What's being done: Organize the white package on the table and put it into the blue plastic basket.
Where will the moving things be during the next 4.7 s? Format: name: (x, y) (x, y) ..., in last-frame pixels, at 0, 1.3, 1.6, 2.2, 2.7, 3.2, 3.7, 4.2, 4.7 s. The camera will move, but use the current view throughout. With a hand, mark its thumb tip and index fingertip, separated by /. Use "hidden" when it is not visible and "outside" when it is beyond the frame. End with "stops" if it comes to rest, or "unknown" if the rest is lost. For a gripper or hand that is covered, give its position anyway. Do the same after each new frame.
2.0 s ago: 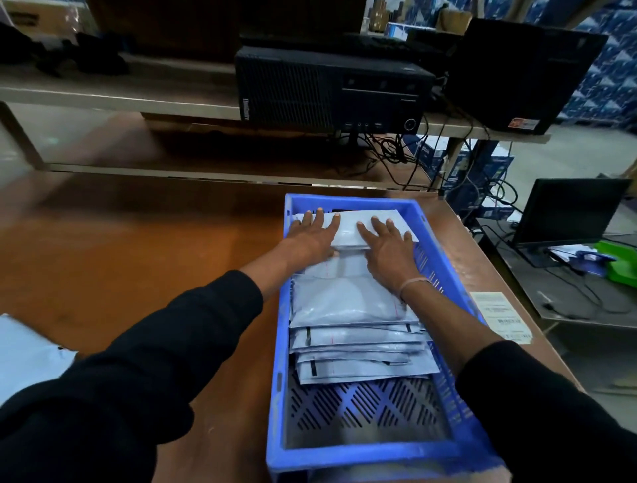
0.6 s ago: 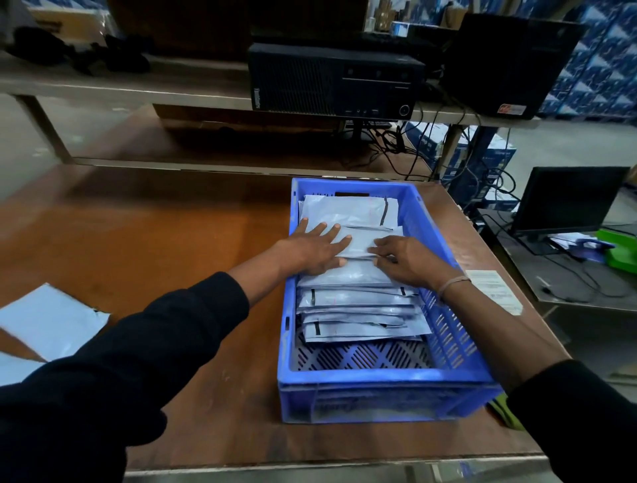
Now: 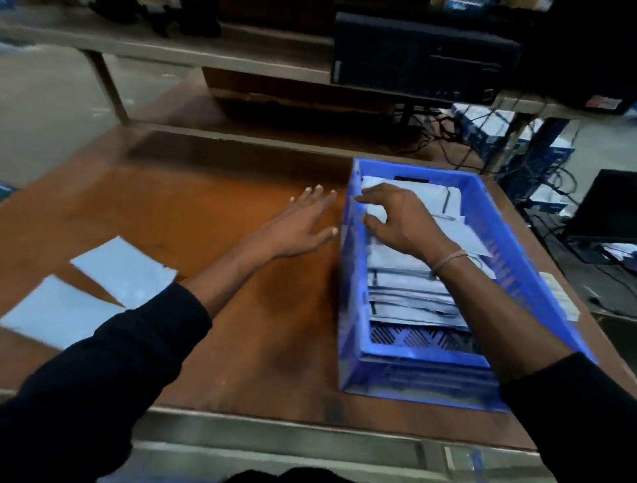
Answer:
white plastic package: (124, 271) (117, 256) (133, 230) (175, 217) (251, 174) (411, 169) (426, 180) (456, 191) (456, 191)
white plastic package: (60, 314) (116, 322) (137, 303) (192, 259) (248, 222) (338, 188) (354, 183) (397, 201) (417, 226)
left hand: (334, 228)/(332, 190) (96, 297)/(44, 292) (112, 275)/(84, 260) (162, 205)/(180, 216) (255, 192)/(256, 181) (346, 164)/(341, 166) (354, 166)/(351, 164) (401, 187)/(401, 180) (430, 212)/(432, 205)
right hand: (366, 218)/(360, 204) (130, 276)/(151, 257) (161, 242)/(165, 237) (207, 235)/(215, 234) (268, 201)/(285, 194) (422, 172)/(439, 161) (409, 191)/(428, 195) (460, 185)/(457, 173) (467, 220)/(463, 210)

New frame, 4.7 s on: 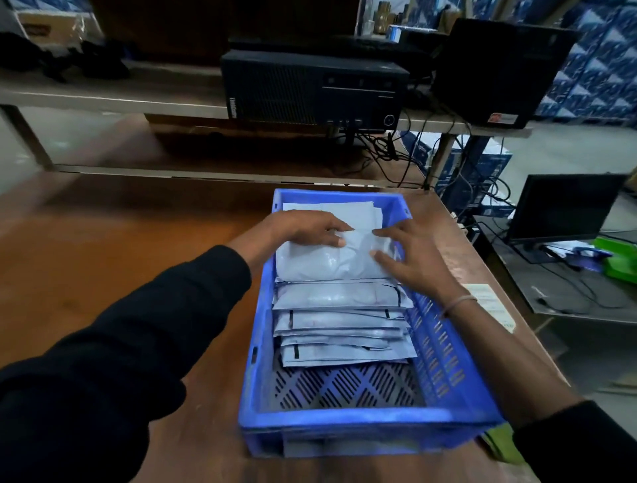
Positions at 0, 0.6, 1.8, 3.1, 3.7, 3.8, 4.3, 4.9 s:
blue plastic basket: (353, 324) (353, 324) (335, 359) outside outside outside outside outside
white plastic package: (330, 259) (335, 268) outside stops
left hand: (343, 242)/(349, 233) (330, 281)/(346, 250) (253, 274)/(266, 253) outside outside outside outside outside
right hand: (375, 249)/(375, 237) (355, 280)/(354, 251) (422, 292)/(423, 268) unknown

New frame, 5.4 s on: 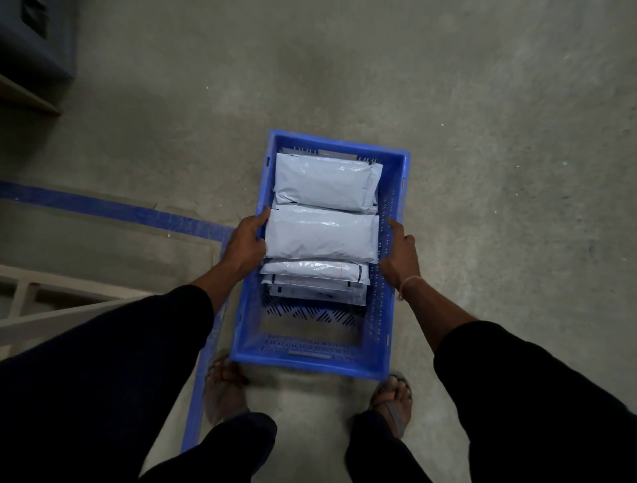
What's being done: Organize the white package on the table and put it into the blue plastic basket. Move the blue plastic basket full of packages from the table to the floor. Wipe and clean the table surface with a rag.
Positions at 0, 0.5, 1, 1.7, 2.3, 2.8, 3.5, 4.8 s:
blue plastic basket: (321, 255) (323, 254) (316, 275) stops
left hand: (256, 245)/(261, 211) (266, 261)/(258, 223) unknown
right hand: (379, 260)/(391, 221) (389, 275)/(397, 236) unknown

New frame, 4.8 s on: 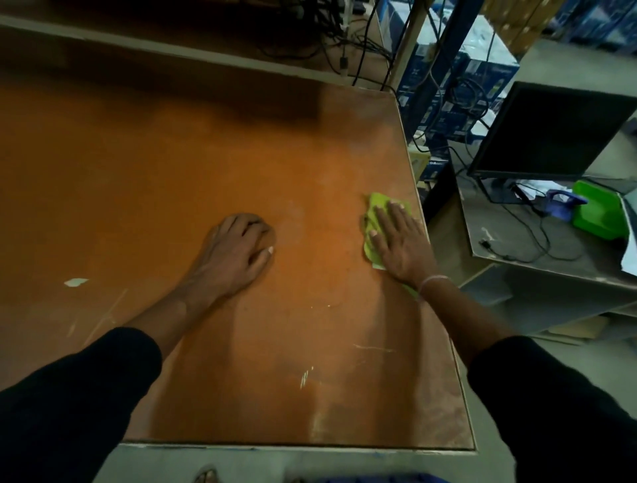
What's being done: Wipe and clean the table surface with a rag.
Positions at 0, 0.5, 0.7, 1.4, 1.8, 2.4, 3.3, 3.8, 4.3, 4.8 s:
green cloth rag: (386, 231) (354, 191) (352, 174) (343, 196) (319, 236) (278, 306) (233, 302) (227, 229) (239, 167) (216, 154)
left hand: (268, 247)/(264, 232) (236, 215)/(226, 204) (236, 215)/(226, 202) (230, 213)/(225, 204) (222, 218)/(219, 208) (161, 239)/(157, 226) (157, 241)/(154, 228) (107, 212)/(104, 201) (104, 209)/(99, 199) (106, 208)/(99, 196)
right hand: (377, 231)/(383, 209) (343, 188)/(354, 173) (342, 170)/(353, 155) (331, 195)/(346, 179) (305, 237)/(323, 212) (264, 308)/(293, 277) (228, 307)/(245, 270) (215, 236)/(232, 209) (228, 171)/(240, 152) (202, 159)/(210, 139)

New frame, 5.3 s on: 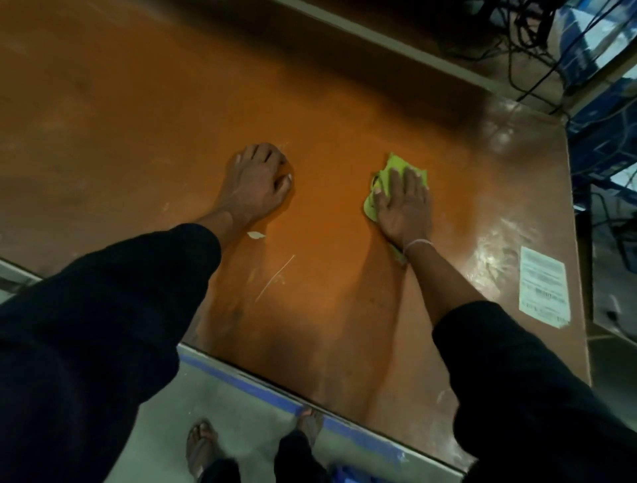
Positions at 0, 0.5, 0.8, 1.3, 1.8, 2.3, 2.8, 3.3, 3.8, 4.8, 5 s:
green cloth rag: (394, 189) (321, 268) (270, 326) (286, 279) (277, 233) (314, 175) (330, 135) (326, 109) (309, 145) (173, 252) (140, 260)
left hand: (288, 175)/(281, 164) (268, 199)/(266, 183) (245, 209)/(243, 192) (182, 191)/(181, 175) (196, 167)/(194, 153) (206, 153)/(201, 140) (209, 149)/(204, 138) (211, 151)/(204, 137) (207, 149)/(201, 137) (137, 148)/(140, 138) (136, 146)/(138, 137)
right hand: (381, 188)/(397, 171) (307, 277)/(318, 242) (256, 342)/(263, 296) (265, 286)/(291, 254) (268, 240)/(274, 207) (298, 178)/(314, 156) (316, 136)/(328, 119) (313, 110)/(321, 95) (292, 146)/(309, 129) (152, 260)/(181, 226) (132, 273)/(142, 231)

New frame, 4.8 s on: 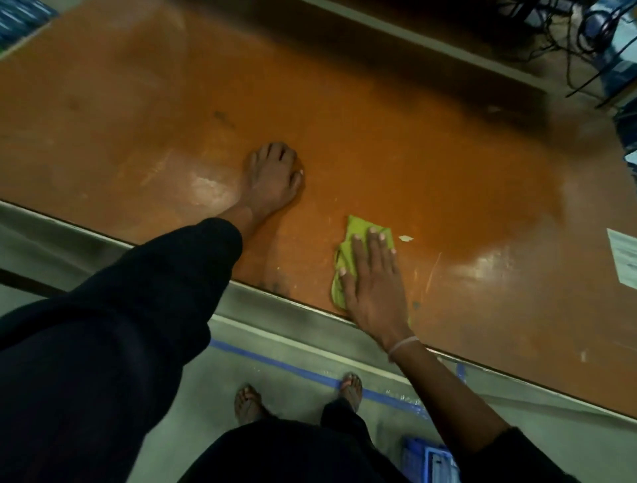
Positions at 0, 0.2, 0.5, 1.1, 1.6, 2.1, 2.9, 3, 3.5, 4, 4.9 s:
green cloth rag: (361, 259) (341, 268) (341, 239) (350, 164) (352, 123) (349, 89) (317, 163) (336, 163) (262, 230) (228, 237) (268, 132)
left hand: (298, 171)/(290, 161) (298, 170)/(290, 161) (297, 171)/(290, 161) (273, 143)/(267, 130) (265, 137)/(255, 131) (266, 137)/(258, 128) (261, 135)/(254, 128) (258, 137)/(254, 129) (200, 139)/(193, 130) (199, 141)/(194, 134) (183, 118)/(176, 105)
right hand: (348, 268)/(360, 236) (338, 280)/(336, 244) (336, 250)/(333, 218) (340, 167)/(346, 147) (343, 124)/(348, 108) (337, 88)/(347, 77) (308, 170)/(311, 146) (325, 165)/(338, 147) (249, 239)/(259, 207) (223, 249)/(224, 213) (252, 133)/(266, 116)

